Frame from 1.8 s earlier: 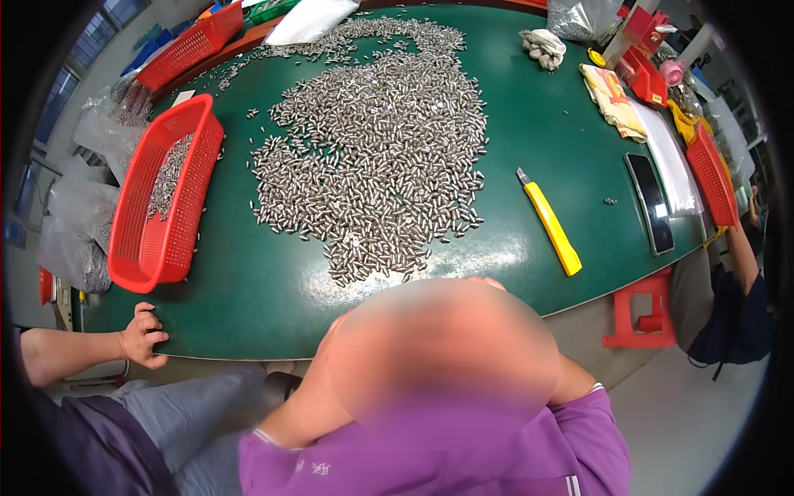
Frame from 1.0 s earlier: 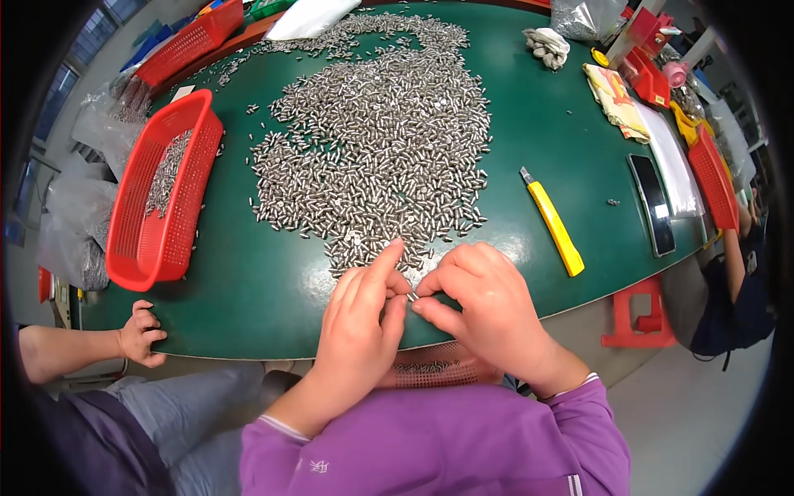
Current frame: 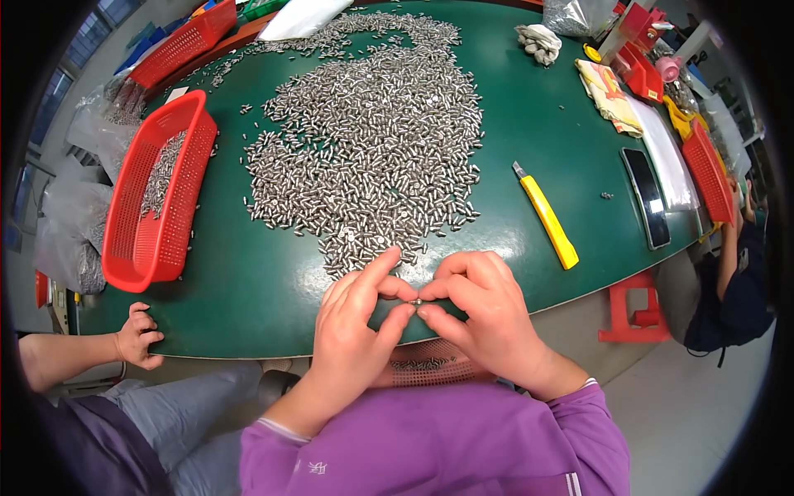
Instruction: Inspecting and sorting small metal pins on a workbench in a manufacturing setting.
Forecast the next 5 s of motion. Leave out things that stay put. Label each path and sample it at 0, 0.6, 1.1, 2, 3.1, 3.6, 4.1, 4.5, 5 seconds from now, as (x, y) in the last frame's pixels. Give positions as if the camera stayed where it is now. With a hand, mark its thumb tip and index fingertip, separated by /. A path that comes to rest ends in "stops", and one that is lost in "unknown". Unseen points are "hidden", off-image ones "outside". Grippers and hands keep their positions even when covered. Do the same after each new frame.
left hand: (398, 305)/(395, 248) (398, 315)/(402, 258) (385, 364)/(397, 277) (367, 282)/(372, 255) (366, 281)/(376, 251) (363, 280)/(374, 247) (377, 287)/(371, 227) (385, 290)/(393, 237) (388, 293)/(399, 241)
right hand: (428, 312)/(429, 295) (427, 319)/(428, 305) (459, 300)/(453, 262) (395, 276)/(396, 258) (395, 283)/(401, 268) (395, 281)/(401, 268) (419, 280)/(410, 258) (424, 281)/(424, 265) (421, 291)/(417, 274)

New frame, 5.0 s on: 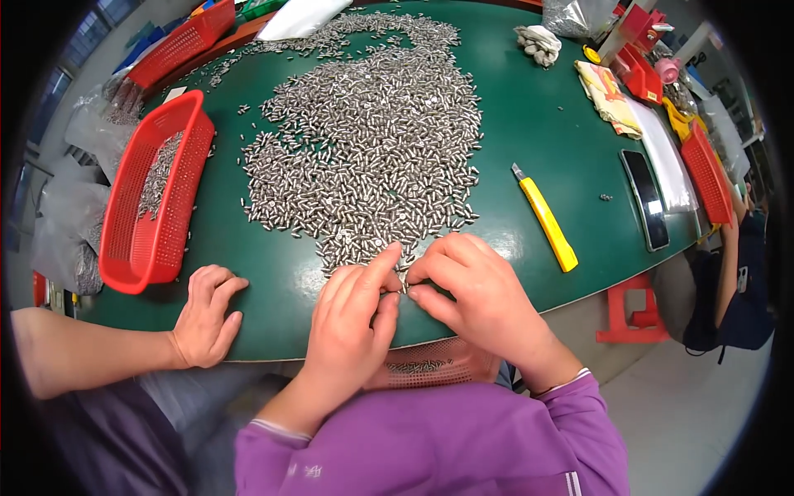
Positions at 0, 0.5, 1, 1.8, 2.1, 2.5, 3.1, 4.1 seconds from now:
left hand: (385, 296)/(396, 243) (387, 300)/(387, 236) (390, 298)/(385, 232) (392, 305)/(381, 243) (385, 288)/(374, 232) (384, 292)/(376, 241) (385, 296)/(377, 257) (386, 306)/(382, 262)

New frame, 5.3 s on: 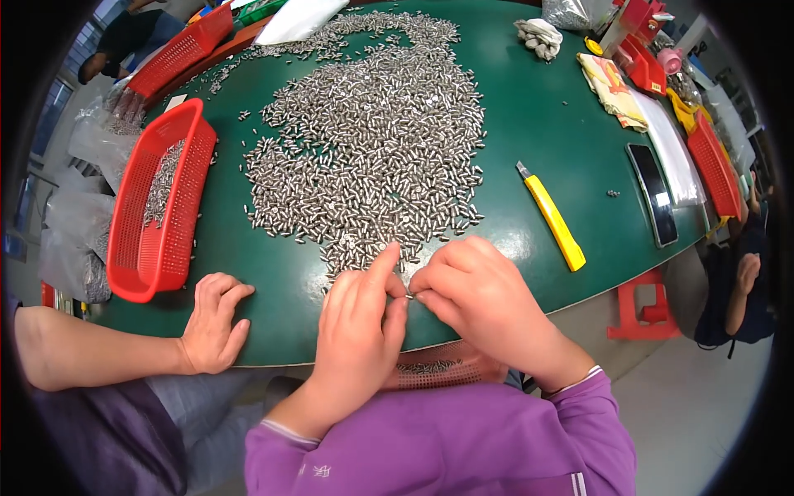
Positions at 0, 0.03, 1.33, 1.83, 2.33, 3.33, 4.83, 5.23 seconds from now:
yellow utility knife: (552, 217) (552, 217) (552, 217) (552, 217) (552, 217) (552, 217) (500, 352) (498, 352)
small bunch of metal pins: (411, 295) (412, 298) (414, 301) (406, 310) (409, 312) hidden (451, 315) (449, 315)
left hand: (395, 301)/(394, 241) (397, 305)/(395, 245) (399, 304)/(391, 247) (393, 317)/(392, 263) (392, 318)/(394, 269) (435, 343)/(444, 329) (437, 321)/(441, 318) (438, 321)/(440, 319)
right hand: (427, 293)/(424, 282) (429, 296)/(426, 286) (428, 307)/(426, 293) (424, 310)/(426, 302) (425, 313)/(427, 303) (520, 263)/(533, 228) (493, 376)/(486, 325) (494, 378)/(486, 324)

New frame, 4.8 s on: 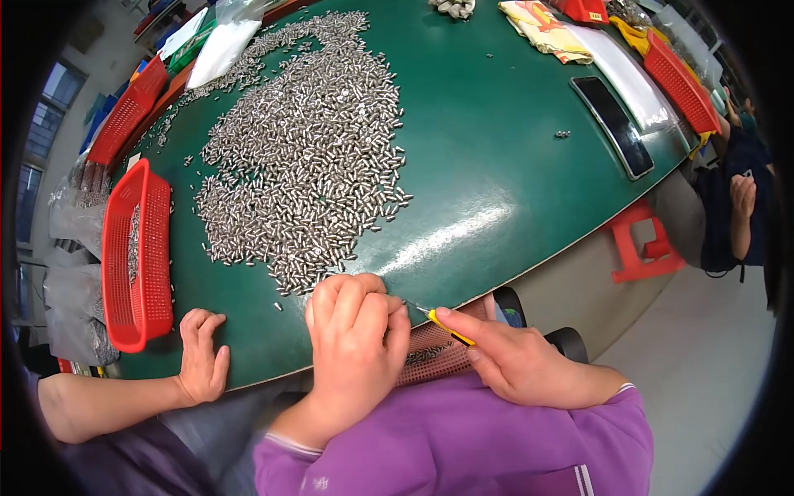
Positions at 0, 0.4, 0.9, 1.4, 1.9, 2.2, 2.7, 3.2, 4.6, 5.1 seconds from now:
yellow utility knife: (459, 332) (458, 333) (451, 328) (512, 193) (516, 185) stops
small bunch of metal pins: (406, 303) (405, 303) (406, 302) (337, 306) (345, 309) (353, 309) (365, 305) (362, 302) (356, 306) (362, 310)
left hand: (395, 311)/(394, 309) (397, 312)/(393, 310) (398, 311)/(397, 308) (335, 313)/(326, 311) (340, 320)/(331, 315) (352, 319)/(339, 316) (357, 312)/(349, 307) (353, 312)/(351, 294) (352, 315)/(334, 270) (355, 319)/(347, 281)
right hand: (471, 356)/(442, 307) (471, 358)/(441, 306) (474, 360)/(439, 308) (522, 221)/(517, 170) (385, 270)/(375, 261) (378, 270)/(376, 265) (381, 307)/(386, 299) (379, 301)/(385, 296) (374, 305)/(371, 297) (377, 308)/(375, 299)

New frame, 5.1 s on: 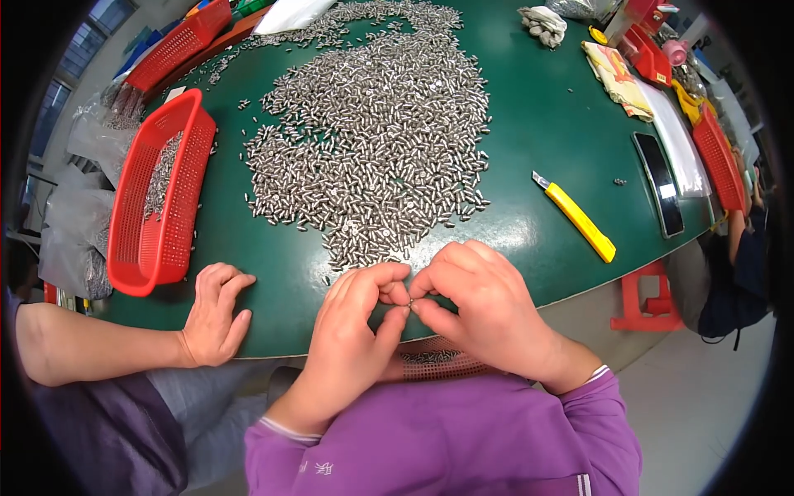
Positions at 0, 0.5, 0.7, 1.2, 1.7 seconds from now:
left hand: (397, 309)/(404, 269) (394, 311)/(398, 251) (393, 310)/(403, 254) (393, 322)/(390, 259) (396, 297)/(401, 237)
right hand: (426, 302)/(430, 294) (423, 303)/(427, 296) (422, 302)/(430, 297) (449, 304)/(445, 284) (425, 284)/(424, 275)

